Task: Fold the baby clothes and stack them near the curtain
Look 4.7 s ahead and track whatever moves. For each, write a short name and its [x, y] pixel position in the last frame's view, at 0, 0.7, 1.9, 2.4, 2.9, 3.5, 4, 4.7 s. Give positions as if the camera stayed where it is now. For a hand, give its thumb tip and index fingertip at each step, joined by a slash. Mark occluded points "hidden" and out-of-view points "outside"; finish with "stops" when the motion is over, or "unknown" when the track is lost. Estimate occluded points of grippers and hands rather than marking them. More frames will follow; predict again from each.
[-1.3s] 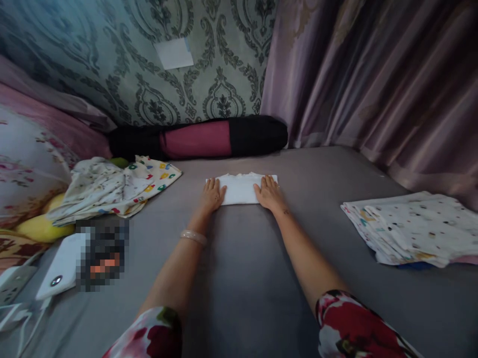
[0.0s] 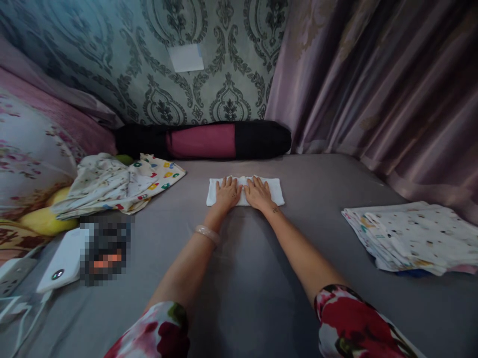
left hand: [239, 186]/[237, 180] [236, 190]/[238, 185] [209, 198]/[207, 195] [205, 198]/[207, 195] [197, 194]/[199, 191] [208, 193]/[210, 188] [213, 194]/[217, 188] [226, 197]/[229, 190]
right hand: [245, 187]/[247, 180] [240, 188]/[240, 180] [225, 190]/[228, 181] [214, 189]/[219, 181] [206, 190]/[209, 181] [214, 188]/[216, 180] [217, 188]/[219, 181] [232, 189]/[231, 180]

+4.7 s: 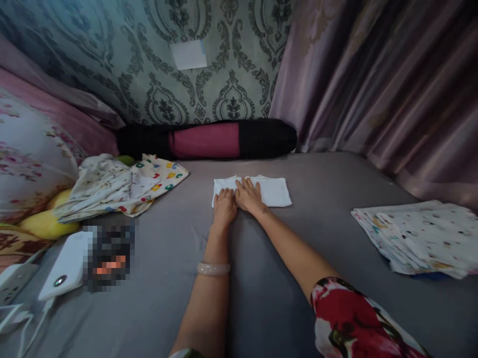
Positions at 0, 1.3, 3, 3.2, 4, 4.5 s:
plain white baby garment: [252, 191] [252, 191] [251, 193] [250, 193] [252, 183] [256, 215]
left hand: [231, 199]/[233, 191] [231, 199]/[232, 191] [229, 185]/[228, 180] [228, 183]/[228, 179] [226, 174]/[226, 167] [219, 216]/[226, 209]
right hand: [236, 190]/[235, 181] [259, 189]/[259, 181] [272, 186]/[271, 183] [266, 183]/[268, 180] [281, 173]/[276, 167] [296, 215]/[284, 212]

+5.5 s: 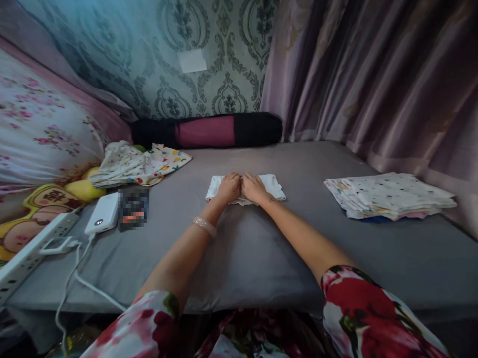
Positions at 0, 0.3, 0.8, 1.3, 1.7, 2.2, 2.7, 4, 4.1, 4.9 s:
left hand: [239, 183]/[242, 180] [238, 185]/[238, 179] [226, 179]/[226, 178] [216, 180]/[214, 182] [214, 180]/[212, 182] [242, 184]/[242, 179] [242, 183]/[239, 177] [239, 181]/[235, 174] [238, 181]/[234, 176] [234, 182]/[230, 179]
right hand: [243, 182]/[241, 180] [242, 184]/[244, 177] [263, 172]/[260, 172] [270, 176]/[272, 179] [275, 176]/[276, 178] [244, 184]/[243, 177] [247, 183]/[246, 175] [248, 181]/[248, 173] [248, 182]/[248, 175] [252, 182]/[254, 177]

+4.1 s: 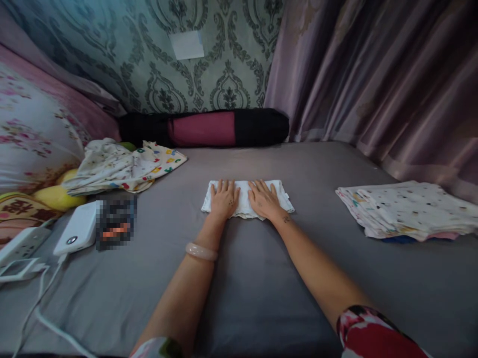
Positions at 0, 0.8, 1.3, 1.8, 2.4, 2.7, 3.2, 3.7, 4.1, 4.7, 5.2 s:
left hand: [239, 189]/[235, 181] [235, 190]/[229, 184] [229, 187]/[225, 181] [224, 191]/[224, 186] [223, 192]/[226, 187] [220, 191]/[225, 185] [210, 183]/[215, 179] [192, 184]/[195, 180] [193, 184]/[196, 180] [193, 182]/[195, 180] [191, 180]/[196, 181]
right hand: [250, 191]/[250, 181] [255, 190]/[257, 183] [263, 185]/[268, 176] [264, 188]/[268, 181] [259, 192]/[259, 183] [242, 191]/[244, 181] [239, 191]/[240, 182] [229, 194]/[232, 184] [217, 193]/[220, 183] [210, 192]/[213, 182] [206, 195]/[211, 183]

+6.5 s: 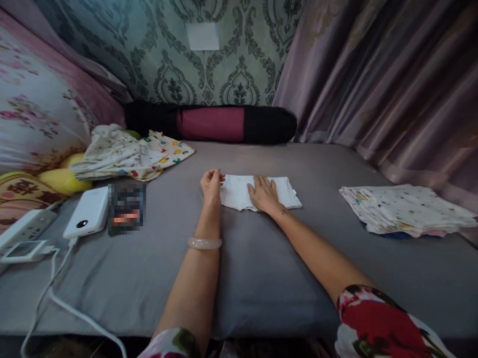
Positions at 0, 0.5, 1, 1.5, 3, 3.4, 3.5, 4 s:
plain white baby garment: [258, 192] [258, 192] [258, 192] [258, 192] [269, 188] [346, 185] [366, 184] [438, 200]
left hand: [218, 170]/[219, 171] [221, 171]/[221, 173] [218, 174]/[220, 175] [212, 183]/[214, 182] [246, 177]/[239, 178] [324, 176]/[314, 180] [345, 177]/[334, 182] [412, 192]/[405, 200]
right hand: [250, 185]/[254, 177] [259, 185]/[262, 178] [266, 186]/[269, 179] [294, 183]/[292, 186] unknown

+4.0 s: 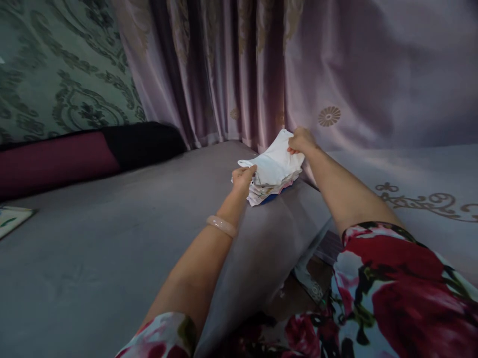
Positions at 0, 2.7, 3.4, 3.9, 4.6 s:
left hand: [256, 166]/[254, 173] [97, 235]/[108, 233] outside outside outside
right hand: [288, 142]/[288, 150] [192, 194]/[193, 186] [145, 222]/[152, 210] stops

